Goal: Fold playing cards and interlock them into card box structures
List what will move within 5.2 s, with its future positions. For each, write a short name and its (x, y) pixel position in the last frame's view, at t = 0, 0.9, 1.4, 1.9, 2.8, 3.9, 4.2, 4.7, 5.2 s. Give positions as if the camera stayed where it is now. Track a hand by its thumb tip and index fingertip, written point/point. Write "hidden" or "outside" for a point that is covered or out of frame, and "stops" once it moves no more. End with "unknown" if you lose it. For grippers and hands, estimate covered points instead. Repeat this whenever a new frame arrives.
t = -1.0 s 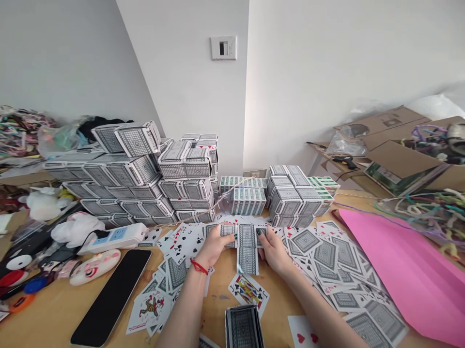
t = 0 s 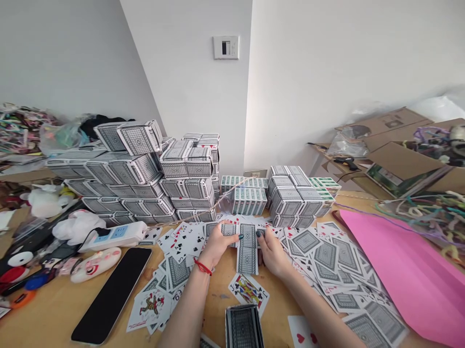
interlocked folded playing cards: (246, 242) (247, 242) (248, 243) (250, 243) (245, 228) (245, 227) (245, 227) (248, 230) (249, 231)
left hand: (240, 237)/(232, 226) (241, 235)/(236, 224) (241, 235)/(235, 224) (244, 234)/(239, 225) (232, 227)/(227, 206) (242, 233)/(240, 227) (243, 233)/(243, 225) (247, 236)/(244, 225) (249, 237)/(248, 226)
right hand: (257, 235)/(263, 242) (259, 235)/(262, 240) (259, 235)/(261, 240) (260, 233)/(259, 236) (264, 232)/(266, 229) (267, 229)/(260, 232) (265, 231)/(255, 228) (259, 234)/(252, 233) (264, 229)/(252, 231)

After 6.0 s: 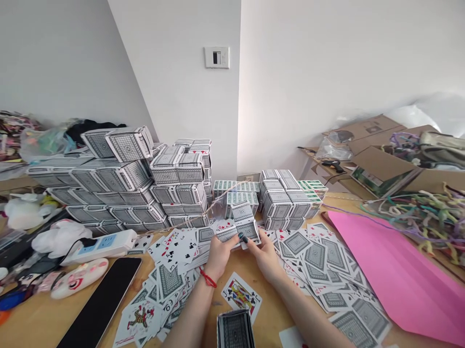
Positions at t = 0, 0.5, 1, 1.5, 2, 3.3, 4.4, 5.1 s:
interlocked folded playing cards: (241, 230) (240, 243) (241, 246) (241, 245) (235, 228) (227, 238) (226, 235) (227, 233)
left hand: (241, 237)/(240, 229) (231, 230)/(226, 214) (232, 232)/(228, 218) (232, 231)/(227, 218) (217, 228)/(209, 217) (228, 233)/(224, 228) (225, 229)/(220, 224) (226, 228)/(221, 220)
right hand: (250, 237)/(247, 231) (252, 237)/(250, 239) (251, 237)/(248, 238) (251, 236)/(250, 234) (249, 238)/(248, 238) (240, 250)/(243, 226) (257, 241)/(252, 226) (264, 232)/(261, 232)

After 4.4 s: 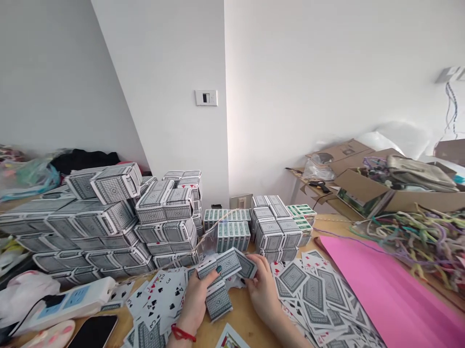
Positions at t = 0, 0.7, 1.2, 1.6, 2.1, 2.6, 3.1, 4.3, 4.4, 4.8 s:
interlocked folded playing cards: (219, 276) (219, 273) (217, 271) (217, 274) (207, 279) (211, 281) (212, 282) (215, 286) stops
ten of diamonds card: (246, 265) (249, 263) (251, 256) (255, 260) (252, 261) (249, 260) (251, 260) (251, 271) (250, 271) (246, 275)
left hand: (217, 269)/(212, 262) (218, 267)/(213, 257) (216, 266)/(212, 258) (216, 269)/(209, 260) (208, 271)/(204, 266) (213, 273)/(211, 262) (212, 274)/(207, 265) (219, 274)/(212, 263) (219, 274)/(212, 263) (222, 277)/(215, 266)
right hand: (252, 280)/(246, 262) (259, 270)/(256, 269) (259, 273)/(259, 271) (265, 268)/(265, 269) (265, 263)/(261, 261) (265, 262)/(262, 259) (267, 264)/(262, 261) (259, 265)/(260, 275) (257, 265)/(259, 275) (251, 268)/(249, 279)

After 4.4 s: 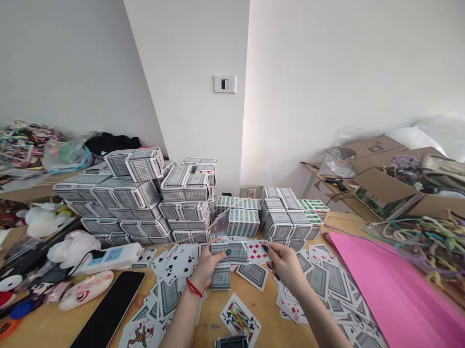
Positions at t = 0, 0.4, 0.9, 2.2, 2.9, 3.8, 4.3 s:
interlocked folded playing cards: (225, 260) (227, 262) (228, 262) (231, 246) (227, 252) stops
ten of diamonds card: (257, 252) (253, 255) (254, 256) (254, 256) (249, 260) stops
left hand: (229, 251)/(222, 242) (231, 254)/(225, 245) (233, 254)/(226, 245) (232, 253)/(228, 232) (231, 260)/(231, 244) (226, 256)/(225, 244) (229, 258)/(227, 247)
right hand: (265, 248)/(265, 257) (259, 250)/(256, 259) (257, 251)/(255, 260) (260, 253)/(258, 254) (255, 256)/(256, 262) (258, 255)/(262, 264) (257, 255)/(261, 264)

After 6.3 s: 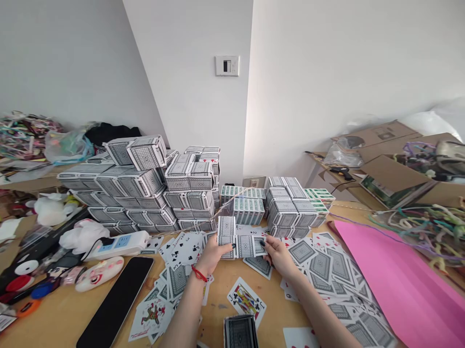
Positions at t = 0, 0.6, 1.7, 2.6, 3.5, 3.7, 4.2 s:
left hand: (235, 245)/(234, 234) (235, 242)/(235, 230) (231, 234)/(232, 229) stops
right hand: (262, 241)/(265, 250) (259, 244)/(264, 252) (259, 247)/(264, 256) stops

